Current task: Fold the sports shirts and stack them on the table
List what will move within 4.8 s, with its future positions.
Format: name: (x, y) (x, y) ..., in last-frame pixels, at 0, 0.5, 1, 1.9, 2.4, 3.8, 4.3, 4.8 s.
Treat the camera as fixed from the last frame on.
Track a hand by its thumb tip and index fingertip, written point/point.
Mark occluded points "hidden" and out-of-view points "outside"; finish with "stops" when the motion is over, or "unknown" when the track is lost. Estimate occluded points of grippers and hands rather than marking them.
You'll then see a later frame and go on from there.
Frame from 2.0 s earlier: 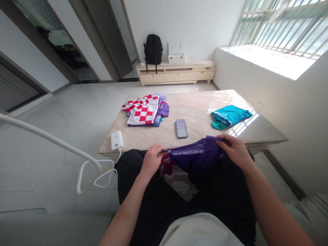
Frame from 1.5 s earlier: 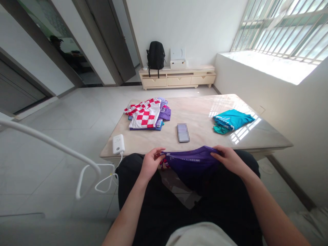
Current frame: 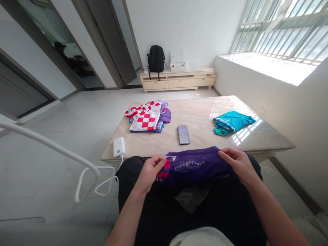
purple sports shirt: (191, 168) (192, 175) (191, 172) (186, 176) (188, 171) hidden (203, 185) (201, 177)
left hand: (167, 159)/(166, 164) (191, 168)/(192, 172) (190, 172)/(192, 169) (182, 167)/(185, 164) (176, 157)/(177, 155) unknown
right hand: (218, 153)/(218, 156) (192, 172)/(192, 172) (199, 178)/(187, 174) (191, 168)/(187, 163) (196, 171)/(194, 167) unknown

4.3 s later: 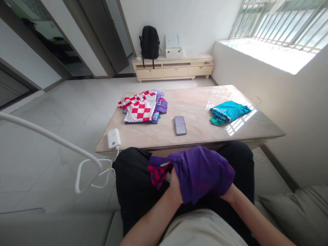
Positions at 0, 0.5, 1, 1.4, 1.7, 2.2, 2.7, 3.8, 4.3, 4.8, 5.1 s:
purple sports shirt: (199, 172) (196, 165) (203, 161) (201, 161) (198, 161) (195, 163) (200, 160) (250, 48) (230, 114) (229, 108) (226, 109)
left hand: (181, 160)/(196, 165) (178, 152)/(193, 153) (184, 157)/(187, 154) (181, 155)/(180, 151) (179, 153)/(170, 145) (174, 151)/(175, 148) (178, 159)/(180, 156) (240, 35)/(237, 36) (237, 125)/(238, 126) (217, 100)/(218, 99) (189, 117)/(191, 117)
right hand: (212, 162)/(206, 155) (220, 156)/(210, 153) (214, 155)/(209, 150) (218, 153)/(214, 150) (215, 151)/(219, 139) (216, 152)/(214, 144) (222, 156)/(218, 149) (300, 19)/(302, 15) (259, 117)/(260, 116) (239, 93)/(241, 88) (216, 108)/(214, 107)

